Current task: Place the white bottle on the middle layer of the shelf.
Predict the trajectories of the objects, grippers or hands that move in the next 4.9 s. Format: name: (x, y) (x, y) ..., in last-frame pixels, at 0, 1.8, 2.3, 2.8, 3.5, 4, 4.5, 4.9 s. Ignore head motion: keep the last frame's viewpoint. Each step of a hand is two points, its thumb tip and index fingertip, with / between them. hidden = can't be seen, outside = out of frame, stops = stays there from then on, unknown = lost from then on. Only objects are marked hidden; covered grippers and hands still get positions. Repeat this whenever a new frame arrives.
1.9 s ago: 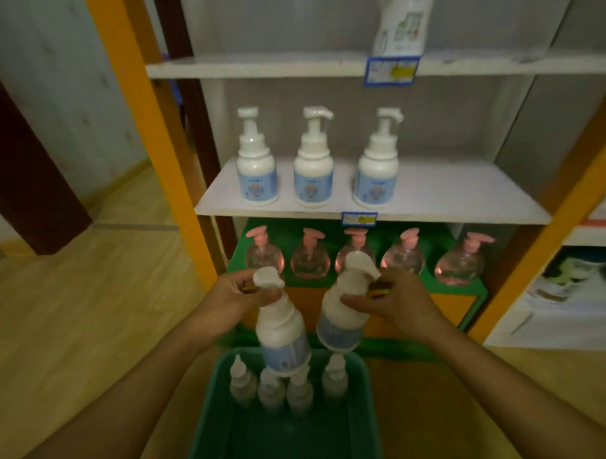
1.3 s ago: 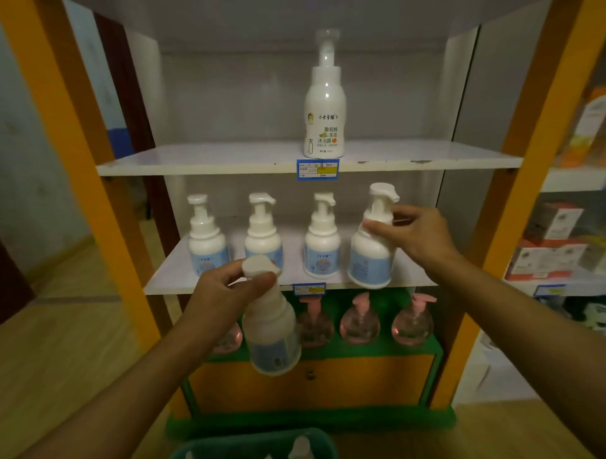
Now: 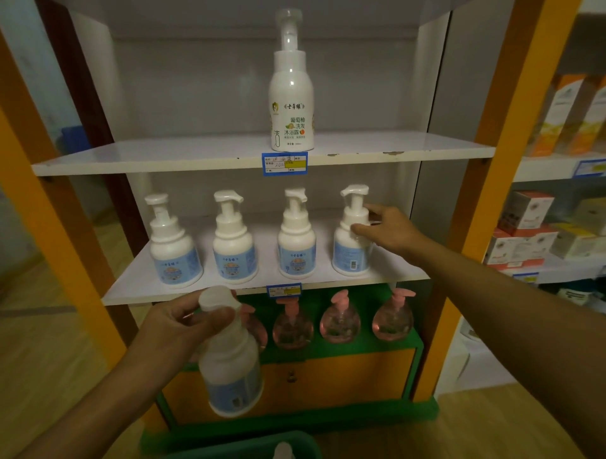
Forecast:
white pump bottle with blue label: (228, 362) (312, 306) (405, 236) (399, 236) stops
left hand: (228, 311)/(234, 294) (337, 250)/(330, 232) unknown
right hand: (349, 227)/(355, 211) (304, 301)/(309, 271) (399, 224)/(413, 212) (391, 221)/(408, 212) (400, 221)/(404, 203) (400, 220)/(407, 195) (389, 240)/(386, 225) (297, 396)/(291, 373)

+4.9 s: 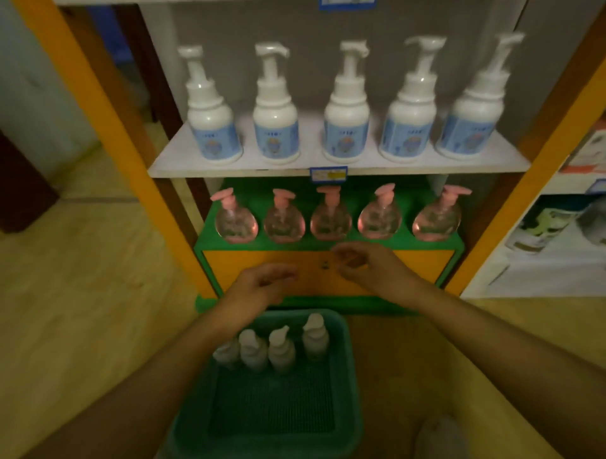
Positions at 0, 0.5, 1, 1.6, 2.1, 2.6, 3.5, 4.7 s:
tall white pump bottle with green lettering: (315, 337) (315, 337) (315, 328) (360, 226) outside outside outside outside
tall white pump bottle with green lettering: (281, 350) (281, 350) (282, 334) (295, 218) (264, 34) outside outside (287, 23)
left hand: (293, 282)/(300, 269) (284, 344)/(279, 324) (287, 327)/(284, 318) (296, 184)/(290, 155) outside outside outside outside
right hand: (337, 270)/(332, 252) (317, 342)/(318, 315) (312, 321)/(314, 308) (359, 206)/(361, 191) outside outside outside outside

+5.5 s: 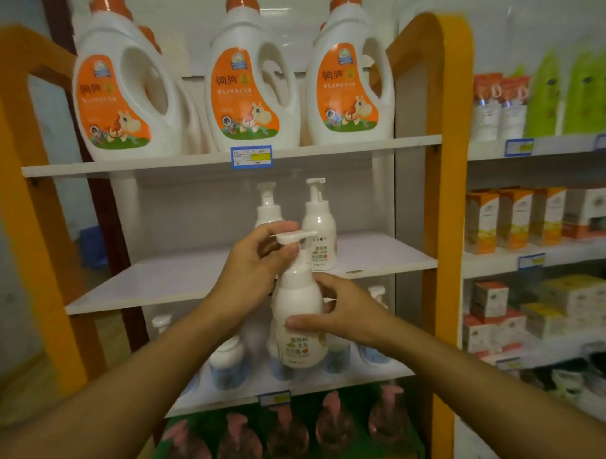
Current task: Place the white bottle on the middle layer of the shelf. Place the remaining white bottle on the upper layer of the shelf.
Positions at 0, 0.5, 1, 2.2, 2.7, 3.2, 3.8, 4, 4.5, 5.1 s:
tall white pump bottle with green lettering: (298, 309) (359, 233) (375, 226) (368, 225) stops
tall white pump bottle with green lettering: outside outside outside outside outside outside outside outside (204, 390) (181, 261)
tall white pump bottle with green lettering: outside outside outside outside outside outside outside outside (89, 440) (35, 356)
left hand: (293, 244)/(298, 224) (273, 267)/(282, 249) (260, 305)/(274, 293) (232, 346)/(245, 334) outside outside outside outside (121, 368)/(132, 350) (63, 283)/(88, 269)
right hand: (287, 322)/(290, 275) (353, 238)/(358, 207) (367, 224)/(383, 206) (312, 311)/(308, 301) outside outside outside outside (211, 368)/(217, 343) (187, 230)/(199, 217)

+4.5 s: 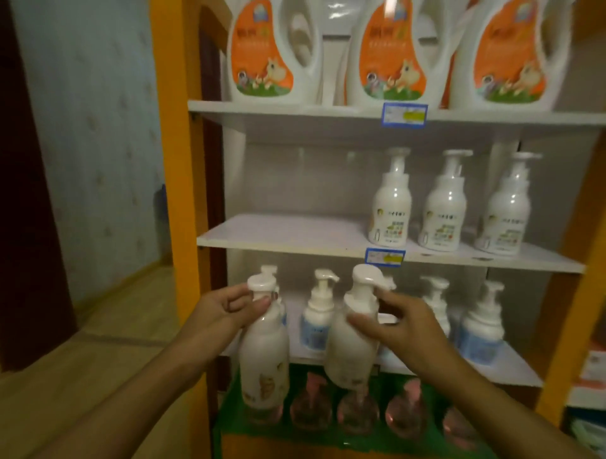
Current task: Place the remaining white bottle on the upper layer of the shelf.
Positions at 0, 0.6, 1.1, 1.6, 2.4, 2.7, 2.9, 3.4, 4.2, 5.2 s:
tall white pump bottle with green lettering: (354, 336) (349, 206) (338, 201) (336, 202) stops
tall white pump bottle with green lettering: (263, 352) (241, 266) (218, 283) (221, 295) (224, 305) (221, 304) (221, 301) (266, 258) (272, 188) (274, 198)
left hand: (268, 299)/(276, 285) (246, 206)/(249, 201) (222, 229)/(230, 221) (223, 240)/(233, 231) (228, 254)/(237, 244) (228, 256)/(235, 246) (224, 248)/(234, 236) (261, 193)/(276, 182) (200, 218)/(214, 207) (188, 242)/(207, 240)
right hand: (351, 319)/(350, 297) (350, 177)/(352, 169) (330, 175)/(339, 162) (328, 183)/(335, 172) (325, 183)/(339, 177) (324, 183)/(344, 176) (331, 174)/(354, 161) (260, 251)/(259, 227) (258, 174)/(272, 165) (260, 178)/(289, 166)

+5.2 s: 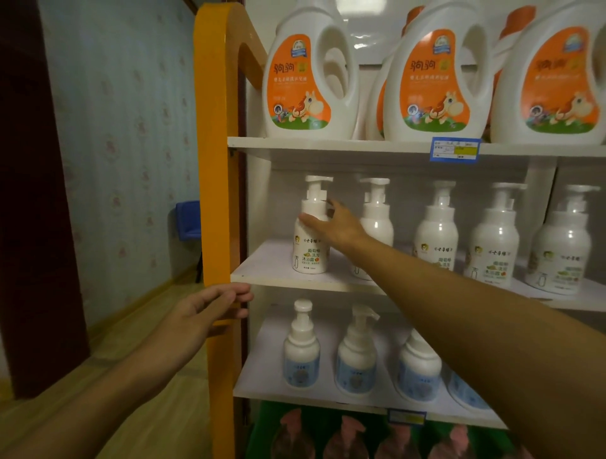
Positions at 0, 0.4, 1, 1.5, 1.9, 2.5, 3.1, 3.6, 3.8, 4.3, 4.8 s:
left hand: (232, 287)/(250, 284) (270, 281)/(279, 270) (299, 252)/(290, 234) (293, 258)/(300, 247) (299, 252)/(299, 244) (374, 273)/(370, 245) (370, 271)/(365, 237) (438, 277)/(436, 250) (437, 271)/(435, 252) (432, 269)/(418, 245) (509, 282)/(503, 257)
right hand: (298, 213)/(324, 198) (341, 240)/(353, 205) (325, 270)/(329, 241) (322, 278)/(321, 245) (320, 281)/(322, 244) (389, 273)/(387, 242) (409, 261)/(401, 241) (457, 275)/(458, 244) (452, 283)/(449, 253) (462, 277)/(457, 248) (528, 279)/(525, 250)

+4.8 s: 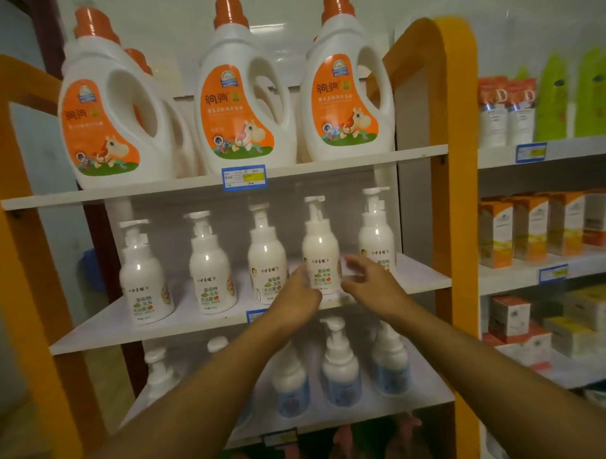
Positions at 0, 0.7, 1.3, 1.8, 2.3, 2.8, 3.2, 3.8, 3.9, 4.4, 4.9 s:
left hand: (321, 290)/(321, 265) (355, 276)/(356, 253) (382, 286)/(382, 255) (380, 376)/(383, 356) (385, 380)/(393, 358) (387, 383)/(383, 354) (333, 408)/(331, 382) (335, 411)/(325, 367) (323, 406)/(322, 375) (274, 419)/(269, 374) (279, 421)/(276, 373)
right hand: (340, 282)/(343, 253) (397, 250)/(395, 238) (394, 271)/(389, 244) (418, 347)/(409, 334) (408, 376)/(400, 347) (416, 374)/(412, 340) (366, 396)/(363, 360) (358, 396)/(356, 360) (361, 391)/(356, 361) (299, 411)/(299, 373) (297, 414)/(298, 375)

